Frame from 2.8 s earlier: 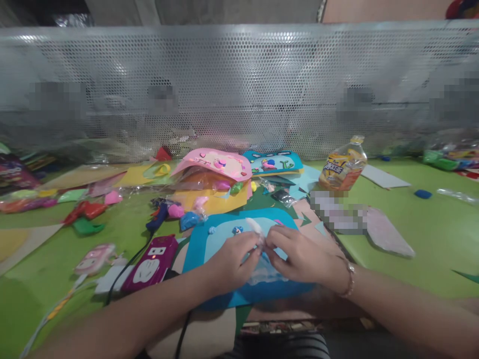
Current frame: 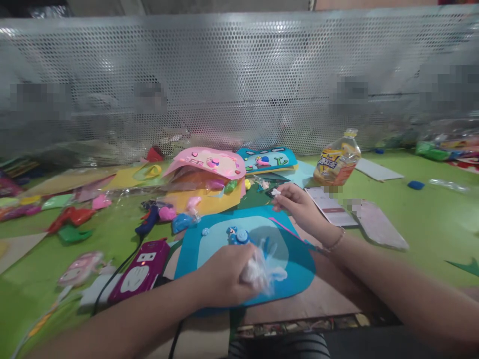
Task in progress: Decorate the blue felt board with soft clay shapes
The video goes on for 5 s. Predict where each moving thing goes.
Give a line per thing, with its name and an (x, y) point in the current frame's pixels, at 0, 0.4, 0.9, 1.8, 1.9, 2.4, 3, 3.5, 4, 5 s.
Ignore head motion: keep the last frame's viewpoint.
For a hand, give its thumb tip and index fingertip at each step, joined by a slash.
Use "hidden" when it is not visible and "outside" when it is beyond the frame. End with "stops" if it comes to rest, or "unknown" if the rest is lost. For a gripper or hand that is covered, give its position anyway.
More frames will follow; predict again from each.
clear plastic bag of white clay: (259, 273) (273, 324) (291, 351) (285, 334) (287, 334) (289, 336) (288, 337) (289, 336) (290, 340) (290, 342)
small white clay piece: (276, 193) (281, 202) hidden hidden hidden hidden hidden (229, 223) stops
blue felt board with clay snail: (245, 256) (247, 253) (257, 267) (246, 264) stops
left hand: (258, 286)/(259, 271) (274, 340)/(283, 306) outside/(296, 329) outside/(290, 321) (283, 356)/(289, 322) (283, 356)/(288, 329) (285, 350)/(287, 330) (284, 348)/(286, 330) (285, 355)/(287, 333) outside/(288, 336)
right hand: (276, 196)/(278, 196) (271, 203)/(281, 205) (266, 209)/(263, 206) (230, 227)/(227, 229) (230, 227)/(227, 230) (244, 220)/(227, 220) (244, 239)/(228, 230) (243, 234)/(229, 229) (246, 236)/(236, 230) (245, 229)/(230, 227)

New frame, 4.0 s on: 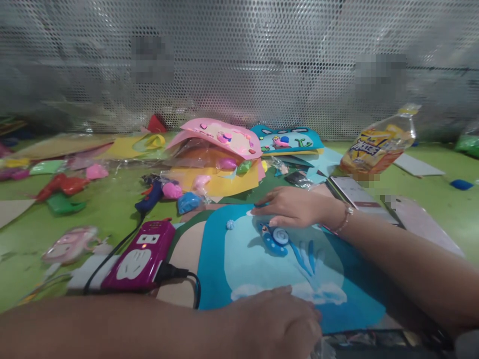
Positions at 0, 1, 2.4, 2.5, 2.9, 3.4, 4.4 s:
clear plastic bag of white clay: (320, 351) (322, 356) (307, 341) (306, 341) (308, 344) (315, 345) (313, 346)
small white clay piece: (250, 212) (247, 208) (240, 208) (239, 207) (239, 208) (245, 211) (247, 210)
blue felt board with clay snail: (282, 264) (282, 264) (269, 249) (268, 249) (269, 251) (274, 261) (275, 257)
left hand: outside/(315, 342) outside/(318, 346) outside/(310, 312) outside/(310, 309) outside/(305, 314) (306, 341)/(308, 325) (307, 345)/(310, 325)
right hand: (268, 225)/(251, 216) (265, 216)/(244, 212) (271, 203)/(247, 206) (268, 204)/(246, 205) (267, 208)/(246, 210) (270, 206)/(246, 211) (268, 204)/(253, 213)

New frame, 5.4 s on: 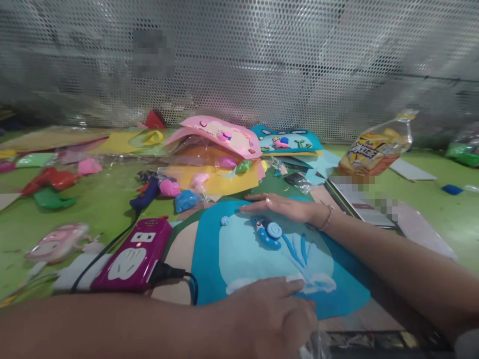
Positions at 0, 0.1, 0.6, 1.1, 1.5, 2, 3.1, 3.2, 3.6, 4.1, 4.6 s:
clear plastic bag of white clay: (313, 346) (313, 347) (312, 346) (310, 344) (307, 336) (298, 318) (290, 321) (294, 329) (288, 333) (286, 313) (293, 308)
left hand: (305, 333)/(307, 322) (307, 335)/(308, 322) (309, 338)/(309, 323) (305, 336)/(308, 321) (301, 339)/(305, 317) (305, 353)/(307, 305) (301, 335)/(300, 318) (306, 345)/(300, 326) (293, 348)/(296, 332) (303, 322)/(285, 313) (296, 325)/(294, 307)
right hand: (266, 201)/(242, 209) (268, 192)/(244, 207) (270, 192)/(244, 202) (270, 206)/(246, 209) (265, 204)/(243, 209) (283, 223)/(276, 226) (305, 322)/(300, 317) (311, 337)/(305, 327) (310, 349)/(307, 338) (308, 325)/(296, 310) (328, 309)/(319, 299)

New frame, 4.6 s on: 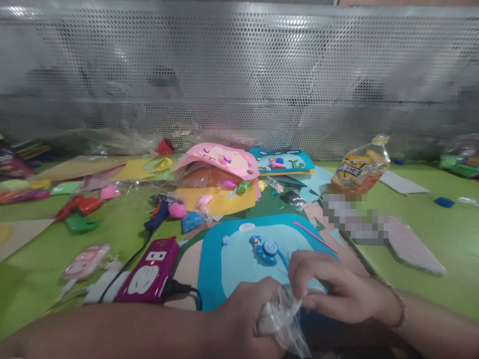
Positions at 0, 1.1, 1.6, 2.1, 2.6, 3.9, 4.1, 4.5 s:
clear plastic bag of white clay: (281, 319) outside outside outside (294, 356) (294, 357) (293, 357) outside
small white clay piece: (301, 301) (289, 209) (283, 230) (279, 221) (276, 224) (281, 227) (279, 225) hidden
left hand: (283, 334)/(282, 318) (293, 356)/(290, 335) outside/(301, 342) outside/(306, 344) outside/(306, 337) outside/(306, 341) outside/(306, 341) (293, 358)/(306, 339)
right hand: (301, 313)/(296, 306) (290, 210)/(286, 212) (278, 227)/(282, 233) (279, 222)/(276, 221) (283, 229)/(270, 220) (296, 237)/(281, 224) (292, 236)/(276, 222) (286, 242)/(270, 225)

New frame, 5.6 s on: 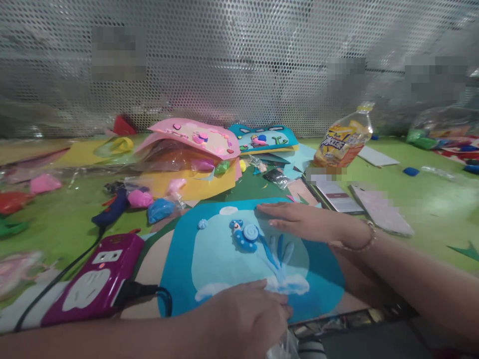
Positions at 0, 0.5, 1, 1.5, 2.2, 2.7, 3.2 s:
clear plastic bag of white clay: (283, 348) (285, 348) (284, 350) (291, 342) stops
left hand: (284, 354)/(293, 322) (285, 358)/(293, 328) (284, 350)/(292, 327) (277, 346)/(292, 325) (282, 352)/(292, 329) (280, 352)/(291, 328) (280, 347)/(293, 329)
right hand: (269, 226)/(256, 210) (274, 222)/(257, 211) (275, 214)/(258, 194) (273, 222)/(256, 200) (277, 219)/(255, 212) (275, 215)/(255, 209) (275, 214)/(256, 211)

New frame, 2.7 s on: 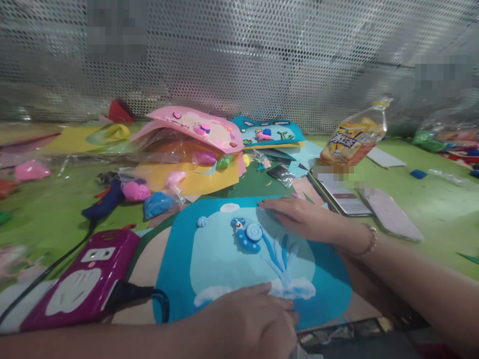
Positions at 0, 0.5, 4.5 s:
clear plastic bag of white clay: (301, 353) (302, 353) outside
right hand: (280, 214)/(259, 207) (280, 213)/(260, 209) (290, 218)/(266, 213)

